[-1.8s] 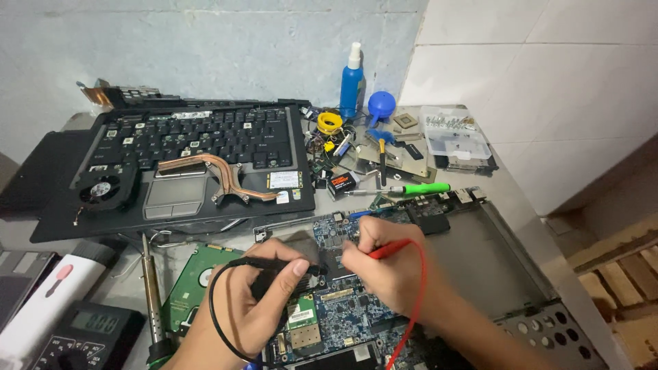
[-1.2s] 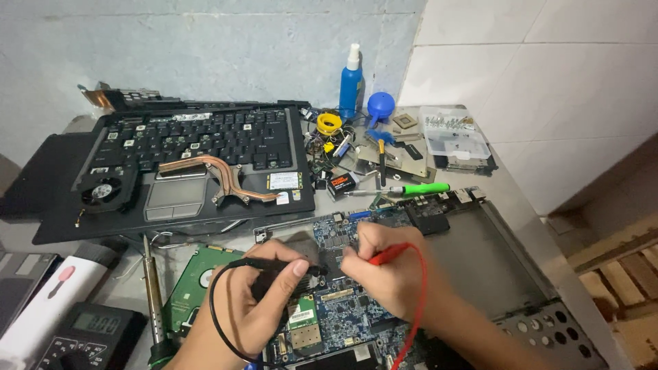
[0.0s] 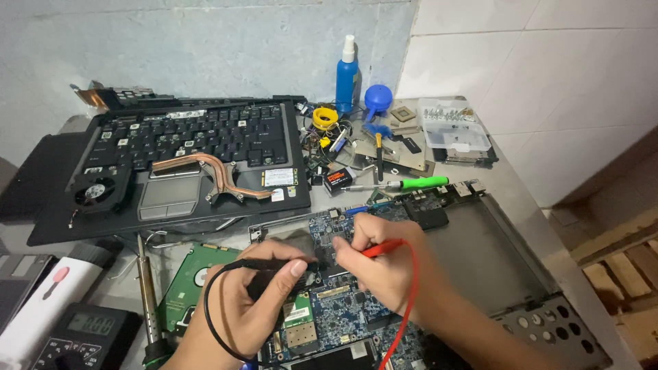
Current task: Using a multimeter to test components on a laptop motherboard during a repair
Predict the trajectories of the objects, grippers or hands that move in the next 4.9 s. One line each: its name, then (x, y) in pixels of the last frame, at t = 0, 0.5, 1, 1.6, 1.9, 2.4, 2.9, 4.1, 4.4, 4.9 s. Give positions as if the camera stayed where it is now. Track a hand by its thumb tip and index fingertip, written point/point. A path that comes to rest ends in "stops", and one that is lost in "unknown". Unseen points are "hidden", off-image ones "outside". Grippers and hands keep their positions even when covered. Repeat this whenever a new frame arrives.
red multimeter probe: (375, 250) (366, 253) (365, 253) (363, 258) (372, 253) (366, 238) (382, 250) (380, 250) (381, 250) (381, 258)
left hand: (297, 264)/(302, 270) (298, 264)/(296, 278) (298, 263)/(304, 274) (298, 263)/(295, 286) (299, 264)/(304, 273) (294, 257)/(299, 271) (297, 259)/(301, 271) (295, 263)/(298, 278) (299, 267)/(304, 275) (309, 264)/(309, 276)
right hand: (335, 243)/(371, 262) (333, 246)/(367, 259) (331, 246)/(363, 261) (331, 249)/(361, 263) (335, 249)/(371, 263) (333, 240)/(343, 248) (358, 255)/(384, 258) (351, 255)/(377, 259) (351, 253)/(379, 261) (351, 259)/(376, 265)

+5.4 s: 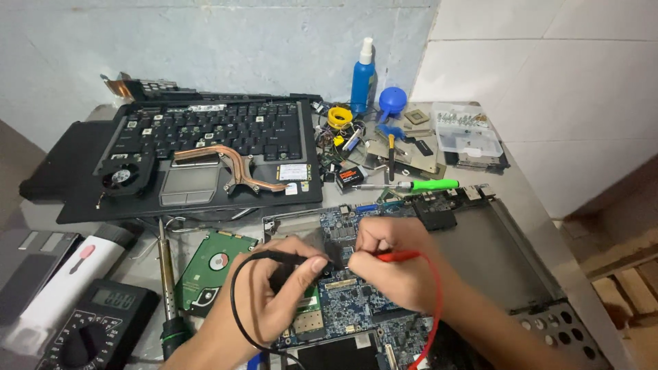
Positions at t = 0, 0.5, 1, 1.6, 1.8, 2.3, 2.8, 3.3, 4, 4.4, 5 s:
left hand: (321, 259)/(321, 269) (312, 257)/(313, 271) (316, 254)/(308, 281) (310, 251)/(316, 263) (313, 251)/(314, 267) (318, 257)/(314, 271) (315, 257)/(318, 271) (312, 258)/(312, 273) (313, 258)/(317, 271) (311, 261)/(319, 266) (311, 258)/(312, 267)

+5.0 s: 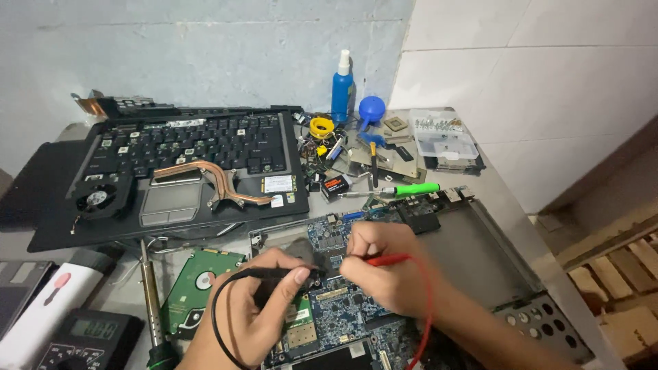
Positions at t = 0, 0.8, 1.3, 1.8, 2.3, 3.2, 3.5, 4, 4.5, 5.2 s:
red multimeter probe: (378, 261) (384, 259) (381, 261) (381, 263) (380, 261) (361, 245) (361, 247) (362, 245) (364, 247) (359, 250)
right hand: (351, 261)/(380, 260) (353, 265)/(379, 263) (352, 263)/(382, 261) (351, 265)/(377, 267) (352, 266)/(377, 265) (332, 255)/(354, 271) (332, 260)/(346, 269) (335, 255)/(348, 267) (335, 258)/(346, 269) (332, 262)/(342, 272)

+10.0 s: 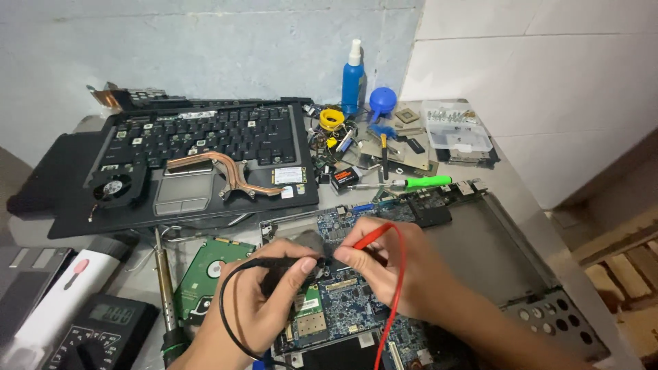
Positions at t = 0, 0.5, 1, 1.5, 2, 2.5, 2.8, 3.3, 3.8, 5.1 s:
black multimeter probe: (288, 262) (286, 263) (289, 263) (289, 264) (289, 265) (285, 262) (278, 259) (253, 242) (264, 245) (286, 258)
red multimeter probe: (368, 239) (374, 235) (370, 239) (373, 236) (371, 232) (372, 232) (367, 229) (387, 241) (402, 234) (381, 254)
left hand: (307, 261)/(316, 267) (306, 263)/(317, 264) (308, 261)/(317, 267) (310, 264)/(320, 266) (315, 265)/(317, 271) (306, 263)/(312, 265) (297, 256)/(302, 256) (271, 232)/(282, 251) (281, 238)/(294, 251) (308, 259)/(311, 278)
right hand: (338, 252)/(349, 261) (341, 249)/(353, 261) (339, 251)/(352, 262) (345, 247)/(356, 262) (343, 248)/(359, 261) (343, 245)/(358, 257) (338, 244)/(353, 255) (361, 241)/(358, 231) (369, 225)/(389, 242) (369, 262)/(381, 271)

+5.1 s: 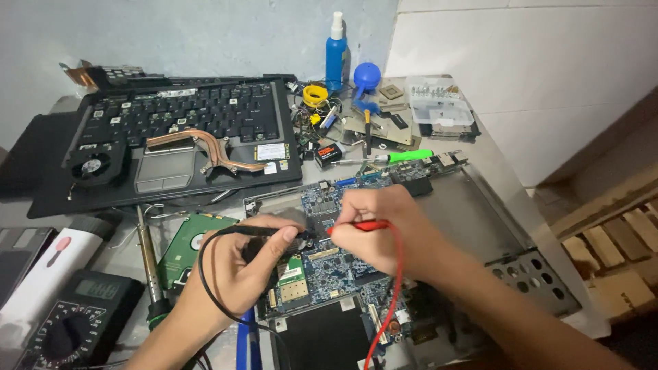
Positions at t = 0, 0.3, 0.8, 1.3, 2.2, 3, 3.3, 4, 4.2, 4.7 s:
red multimeter probe: (363, 225) (367, 215) (355, 214) (353, 209) (351, 206) (353, 208) (350, 215) (354, 209) stops
left hand: (291, 231)/(295, 250) (290, 230)/(296, 255) (292, 232)/(303, 243) (289, 230)/(302, 238) (296, 235)/(307, 235) (290, 231)/(301, 236) (299, 233)/(282, 262) (295, 231)/(291, 255) (296, 233)/(305, 239) (288, 232)/(299, 246)
right hand: (351, 233)/(362, 240) (356, 226)/(343, 228) (336, 226)/(337, 236) (333, 218)/(334, 231) (331, 215)/(334, 231) (333, 217)/(332, 230) (326, 223)/(330, 236) (332, 218)/(332, 230) (329, 220)/(330, 234) (334, 217)/(332, 229)

